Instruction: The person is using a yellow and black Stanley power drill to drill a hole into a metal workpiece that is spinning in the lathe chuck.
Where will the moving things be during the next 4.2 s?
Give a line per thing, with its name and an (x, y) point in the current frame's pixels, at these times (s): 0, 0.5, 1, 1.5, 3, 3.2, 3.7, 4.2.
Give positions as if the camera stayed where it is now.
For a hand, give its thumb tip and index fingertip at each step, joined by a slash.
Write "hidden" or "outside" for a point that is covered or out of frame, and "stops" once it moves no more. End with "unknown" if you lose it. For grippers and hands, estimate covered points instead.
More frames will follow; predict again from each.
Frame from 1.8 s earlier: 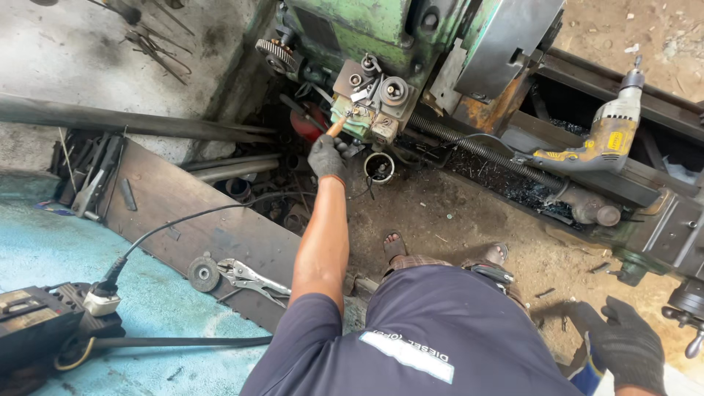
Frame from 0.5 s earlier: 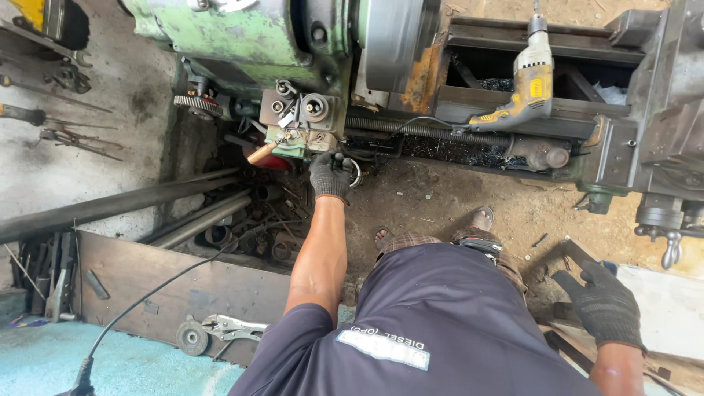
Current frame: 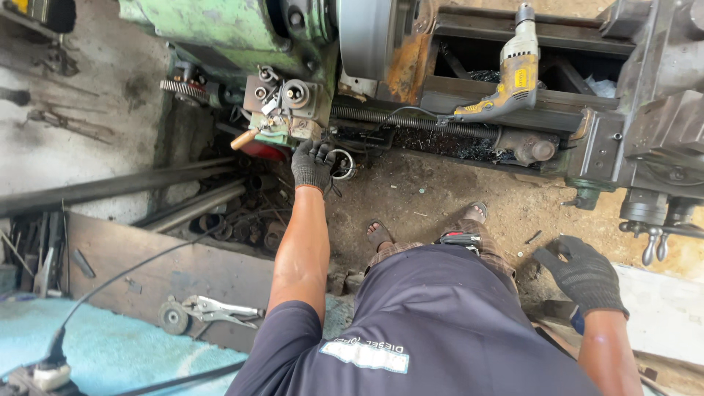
yellow and black Stanley power drill: (519, 68) (519, 68) (519, 68) (518, 73) (561, 41) (570, 36) (585, 39) (592, 22)
left hand: (309, 141)/(315, 144) (388, 283)/(380, 285) (421, 185)/(407, 181) (561, 54)/(501, 47) outside/(560, 15) outside/(562, 12) outside/(572, 4) outside
right hand: (537, 251)/(546, 260) (558, 218)/(570, 202) (572, 183)/(571, 166) (584, 194)/(581, 185) (546, 97)/(568, 75) (558, 90)/(574, 68) (605, 73)/(603, 50) (609, 46)/(606, 24)

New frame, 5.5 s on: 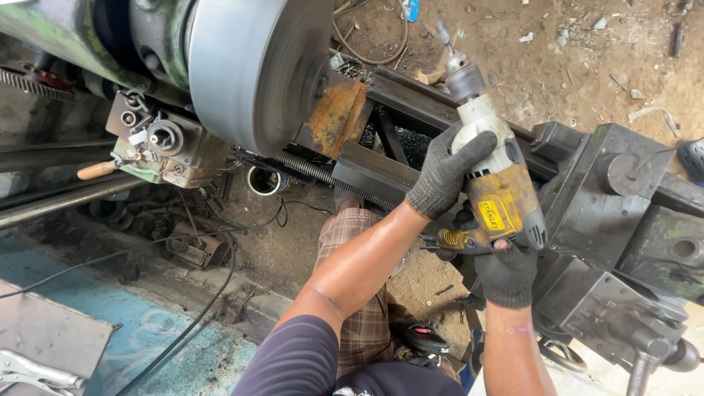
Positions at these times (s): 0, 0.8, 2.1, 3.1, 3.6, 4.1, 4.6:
yellow and black Stanley power drill: (495, 176) (487, 179) (481, 223) (505, 260) (500, 272) (479, 246) (485, 228)
wooden-handled lathe switch lever: (96, 171) (96, 171) (96, 171) (124, 178) (126, 199) stops
left hand: (502, 135)/(495, 131) (496, 137)/(490, 135) (189, 181)/(157, 186) (129, 174)/(127, 195) (392, 216)/(385, 193) (465, 173)/(481, 180) (444, 163)/(467, 169)
right hand: (528, 227)/(499, 204) (528, 222)/(483, 212) (459, 251)/(467, 207) (497, 307)/(488, 251) (488, 319)/(483, 263) (464, 322)/(491, 268) (471, 284)/(507, 266)

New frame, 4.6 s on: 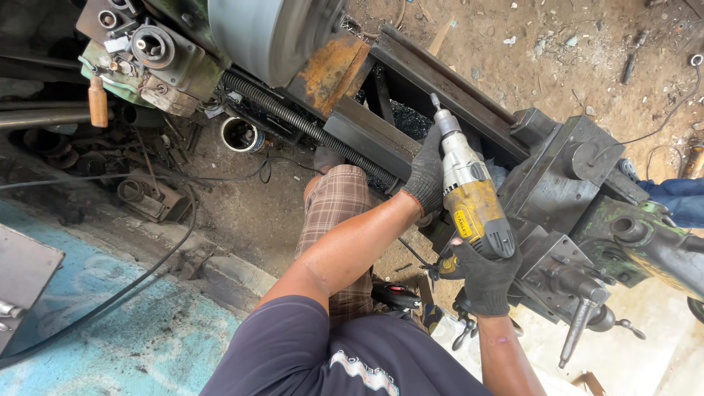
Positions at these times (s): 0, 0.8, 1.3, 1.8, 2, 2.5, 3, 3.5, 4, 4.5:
yellow and black Stanley power drill: (469, 187) (467, 185) (463, 183) (467, 176) (467, 172) (462, 175) (454, 187) (502, 166) (489, 168) (514, 160)
left hand: (441, 121)/(458, 133) (440, 110)/(472, 129) (442, 111)/(469, 128) (436, 100)/(460, 128) (435, 99)/(452, 123) (434, 93)/(461, 124) (441, 96)/(454, 125) (467, 124)/(474, 148) (485, 162)/(485, 154) (493, 167)/(471, 179)
right hand: (450, 236)/(483, 223) (446, 233)/(485, 210) (449, 233)/(479, 209) (540, 235)/(477, 189) (534, 226)/(486, 190) (482, 224)/(479, 195) (450, 211)/(453, 192) (509, 176)/(491, 168) (492, 189)/(488, 172) (523, 185)/(510, 175)

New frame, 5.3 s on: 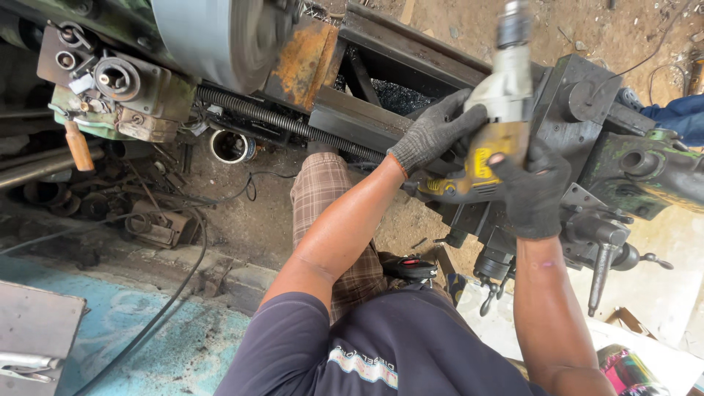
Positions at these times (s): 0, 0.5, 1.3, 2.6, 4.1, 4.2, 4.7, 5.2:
yellow and black Stanley power drill: (503, 130) (488, 130) (490, 125) (459, 120) (426, 123) (425, 124) (433, 149) (450, 163)
left hand: (490, 114)/(476, 107) (492, 128)/(477, 144) (504, 106)/(479, 109) (470, 89)/(461, 88) (420, 86)/(410, 88) (422, 87)/(413, 90) (423, 141)/(404, 93) (71, 176)/(82, 173)
right hand: (490, 154)/(505, 141) (477, 154)/(499, 144) (484, 142)/(499, 132) (424, 184)/(470, 151) (443, 168)/(445, 125) (464, 170)/(444, 134) (422, 166)/(433, 142) (428, 171)/(443, 158)

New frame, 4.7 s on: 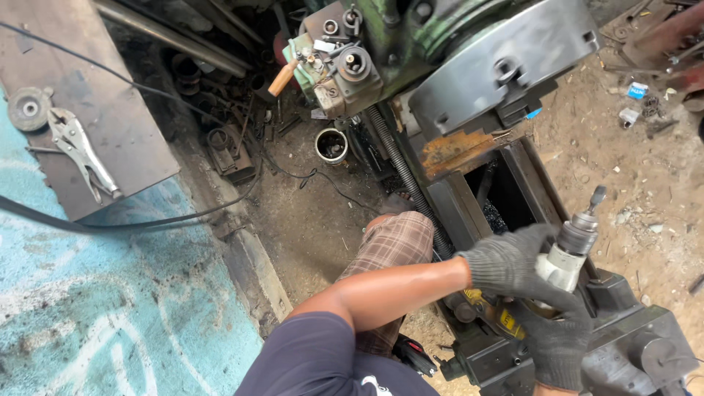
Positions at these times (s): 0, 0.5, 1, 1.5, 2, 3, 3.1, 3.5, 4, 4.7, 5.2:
yellow and black Stanley power drill: (539, 295) (529, 312) (533, 322) (536, 330) (531, 328) (539, 281) (552, 277) (558, 265) (546, 239) (534, 219) (533, 217)
wooden-handled lathe switch lever: (283, 78) (283, 78) (270, 56) (276, 45) stops
left hand: (564, 291)/(552, 239) (261, 91)/(264, 93) (251, 56)/(256, 59) (309, 111)/(312, 103) (325, 138)/(330, 122) (559, 275)/(540, 252) (583, 284)/(566, 262) (576, 243)/(567, 238) (568, 214)/(560, 214) (563, 196)/(557, 200) (564, 195)/(555, 199)
right hand: (508, 297)/(528, 285) (506, 303)/(524, 303) (510, 321)/(517, 318) (516, 321)/(527, 320) (510, 323)/(540, 318) (511, 287)/(555, 272) (529, 285)/(584, 264) (603, 331)/(575, 283) (534, 284)/(541, 266) (516, 258)/(529, 257) (514, 257)/(534, 251)

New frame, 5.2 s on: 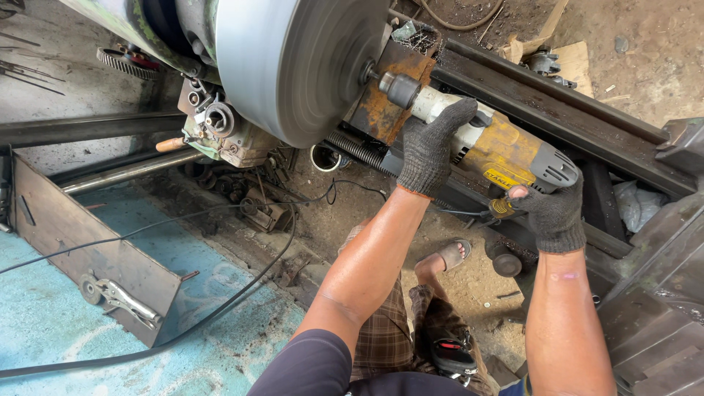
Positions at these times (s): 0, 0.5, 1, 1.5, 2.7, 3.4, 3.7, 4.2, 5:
left hand: (472, 105)/(469, 114) (471, 104)/(467, 112) (478, 104)/(475, 109) (469, 98)/(464, 103) (478, 103)/(472, 105) (467, 95)/(460, 98) (480, 101)/(474, 101) (467, 95)/(460, 97) (479, 103)/(475, 103)
right hand: (509, 184)/(535, 160) (506, 185)/(525, 154) (513, 181)/(523, 153) (508, 178)/(520, 148) (518, 183)/(525, 148) (507, 178)/(512, 141) (518, 183)/(519, 146) (510, 178)/(516, 141) (520, 186)/(519, 147)

